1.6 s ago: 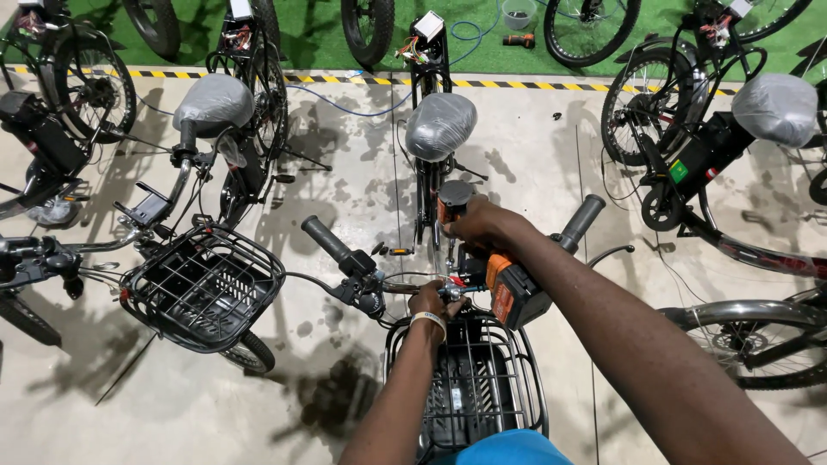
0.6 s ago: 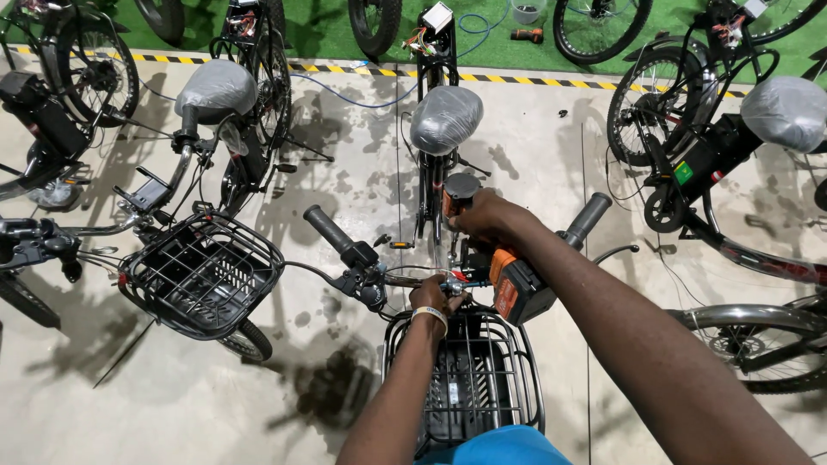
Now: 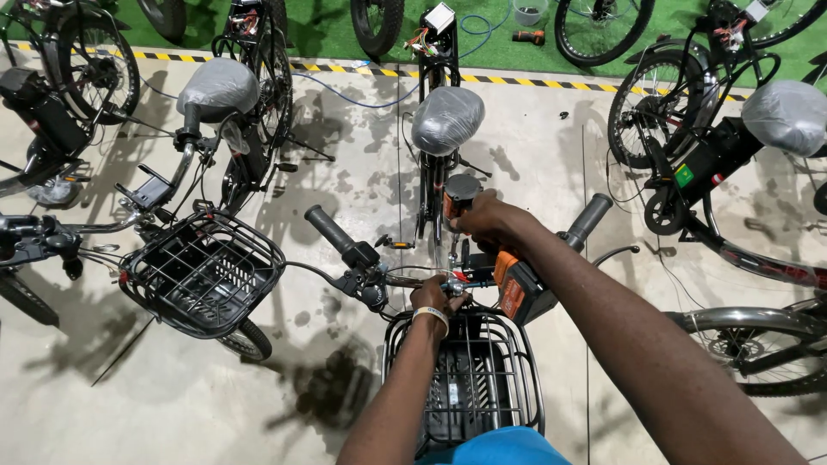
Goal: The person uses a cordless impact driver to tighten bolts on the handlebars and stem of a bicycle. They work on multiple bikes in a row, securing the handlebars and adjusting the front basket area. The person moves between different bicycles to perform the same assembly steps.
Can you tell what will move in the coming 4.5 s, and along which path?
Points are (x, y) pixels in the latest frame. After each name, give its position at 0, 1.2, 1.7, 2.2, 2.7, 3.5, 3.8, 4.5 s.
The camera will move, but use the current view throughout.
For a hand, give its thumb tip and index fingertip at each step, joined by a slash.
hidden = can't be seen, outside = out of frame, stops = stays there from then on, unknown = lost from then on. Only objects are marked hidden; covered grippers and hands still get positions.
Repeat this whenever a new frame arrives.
left hand: (446, 271)/(446, 287) (431, 275)/(435, 281) (426, 278)/(429, 276) (435, 278)/(431, 277) (430, 275)/(433, 276) (429, 277)/(431, 274) (433, 273)/(432, 275) (415, 270)/(421, 272)
right hand: (448, 228)/(493, 199) (450, 227)/(467, 226) (450, 225)/(462, 227) (452, 225)/(470, 219) (459, 227)/(493, 200) (459, 223)/(493, 195) stops

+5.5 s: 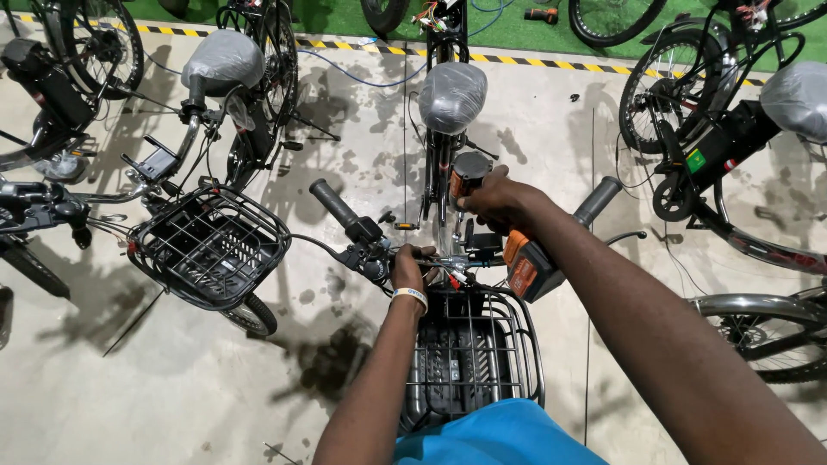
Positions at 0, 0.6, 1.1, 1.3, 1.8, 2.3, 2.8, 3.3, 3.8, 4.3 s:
orange and black cordless impact driver: (504, 230) (522, 220) (565, 180) (587, 177) (578, 333) (594, 425) (652, 428) outside outside outside
black e-bike with basket and wrapped saddle: (451, 257) (455, 260) (460, 263) (458, 263) (455, 260) (472, 258) (490, 255) stops
left hand: (419, 248)/(432, 248) (424, 246)/(433, 253) (422, 240)/(425, 261) (428, 237)/(429, 260) (437, 237)/(424, 251) (467, 250)/(457, 260) (535, 273)/(538, 289) (712, 353)/(706, 360) (802, 393)/(791, 403) outside
right hand: (456, 208)/(501, 178) (480, 203)/(488, 194) (520, 151)/(527, 145) (541, 152)/(547, 136) (551, 287)/(556, 280) (587, 369)/(582, 364) (655, 381)/(636, 360) outside/(788, 422) outside outside

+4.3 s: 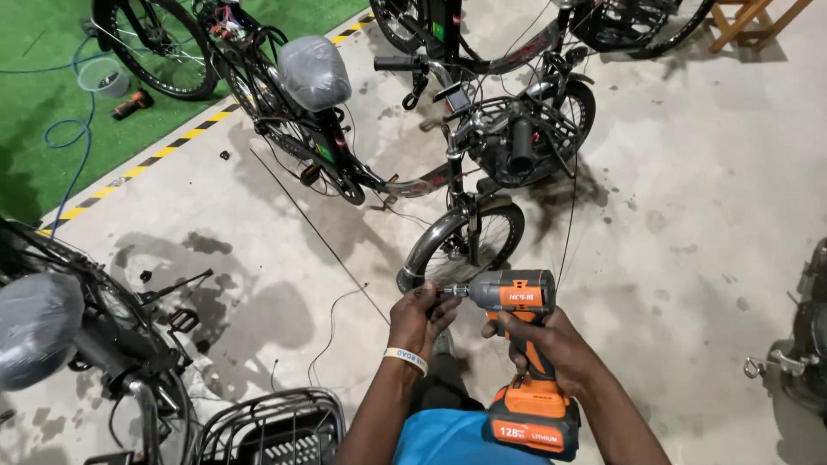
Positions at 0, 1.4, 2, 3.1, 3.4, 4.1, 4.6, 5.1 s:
orange and black cordless impact driver: (527, 355) (625, 53) (593, 84) (482, 93) (465, 92) (455, 96) (447, 116) (451, 121)
black e-bike with basket and wrapped saddle: (439, 174) (461, 163) (445, 176) (429, 185) (424, 186) (430, 148) (424, 177) (424, 181)
left hand: (432, 280)/(437, 289) (525, 113)/(513, 143) (401, 147)/(400, 170) (346, 184)/(346, 198) (352, 193)/(340, 184) (439, 214)/(436, 214) (407, 170)/(418, 206) (414, 183)/(408, 196)
right hand: (501, 316)/(488, 303) (589, 51)/(576, 53) (555, 80)/(548, 82) (450, 95)/(450, 78) (433, 99)/(437, 97) (423, 101)/(419, 86) (413, 129)/(412, 98) (415, 127)/(427, 103)

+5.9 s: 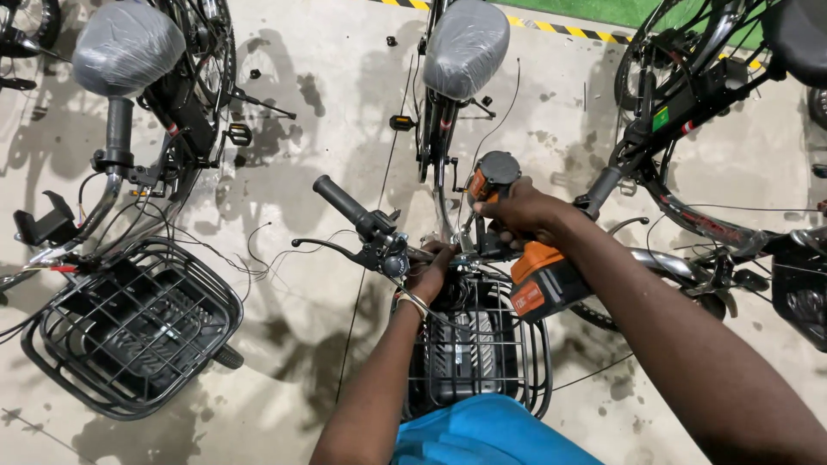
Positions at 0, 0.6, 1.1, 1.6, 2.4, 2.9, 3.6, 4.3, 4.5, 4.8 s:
orange and black cordless impact driver: (522, 235) (518, 240) (524, 236) (522, 239) (543, 221) (536, 220) (529, 223) stops
left hand: (455, 247)/(453, 253) (444, 250)/(442, 257) (453, 250)/(439, 260) (449, 241)/(444, 250) (449, 239)/(451, 246) (450, 237)/(443, 243) (442, 236)/(438, 240) stops
right hand: (475, 211)/(496, 210) (474, 209)/(498, 209) (481, 206)/(528, 188) (483, 203)/(516, 199) (498, 188)/(514, 196) (497, 181)/(503, 194) (488, 183)/(499, 194) (490, 183)/(507, 187) stops

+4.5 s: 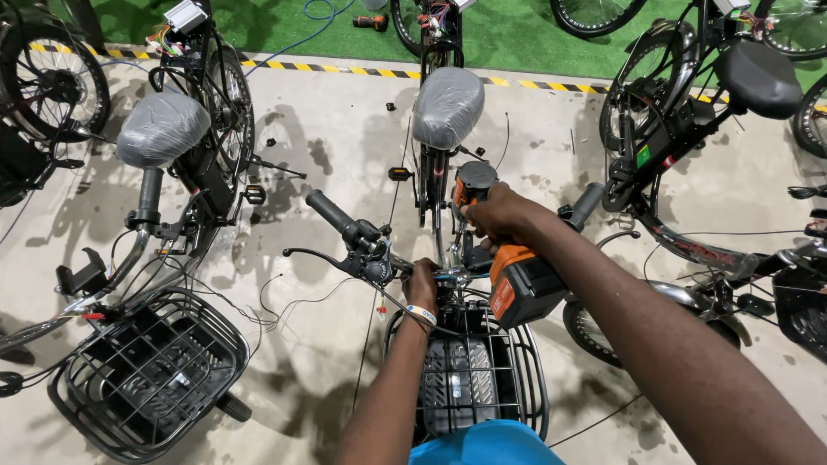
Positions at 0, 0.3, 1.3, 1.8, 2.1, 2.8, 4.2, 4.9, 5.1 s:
left hand: (437, 269)/(433, 272) (436, 266)/(430, 270) (436, 267)/(432, 272) (437, 267)/(435, 273) (437, 268)/(436, 272) (437, 269)/(433, 272) (432, 264)/(436, 271) (405, 247)/(407, 265) (404, 248)/(405, 262)
right hand: (464, 210)/(477, 219) (463, 210)/(477, 218) (461, 207)/(475, 220) (465, 208)/(486, 207) (465, 212)/(502, 195) (462, 216)/(494, 194) (476, 215)/(497, 205) (454, 213)/(491, 189) (450, 212)/(487, 187)

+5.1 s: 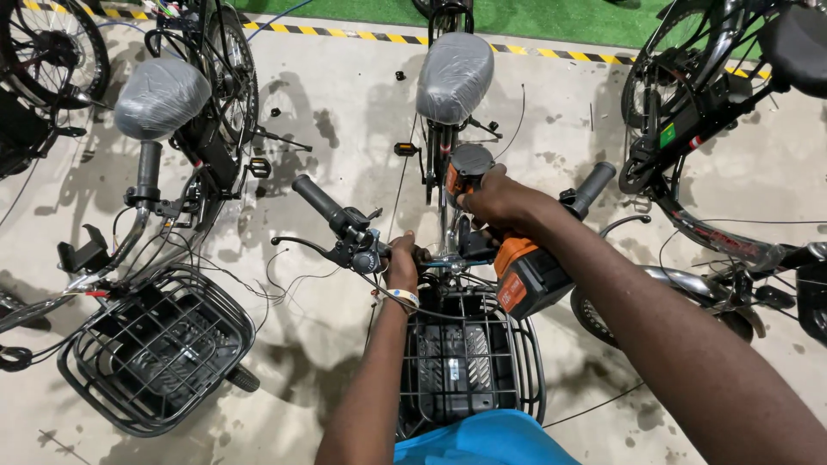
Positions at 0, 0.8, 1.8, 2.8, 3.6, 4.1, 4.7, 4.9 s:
orange and black cordless impact driver: (504, 230) (505, 230) (495, 234) (534, 183) (572, 326) (711, 355) outside outside
black e-bike with basket and wrapped saddle: (451, 258) (451, 259) (446, 262) (440, 259) (468, 268) (519, 275) (604, 301) (604, 301)
left hand: (413, 231)/(414, 246) (414, 232)/(417, 249) (414, 231)/(416, 250) (412, 231)/(421, 248) (464, 244)/(459, 263) (513, 269)/(499, 270) (649, 333)/(651, 336) (668, 360)/(664, 354)
right hand: (464, 199)/(504, 171) (465, 203)/(502, 175) (456, 207)/(497, 176) (480, 164)/(488, 145) (573, 281)/(577, 271) (710, 315)/(702, 300) (783, 421)/(757, 404) (789, 453)/(756, 432)

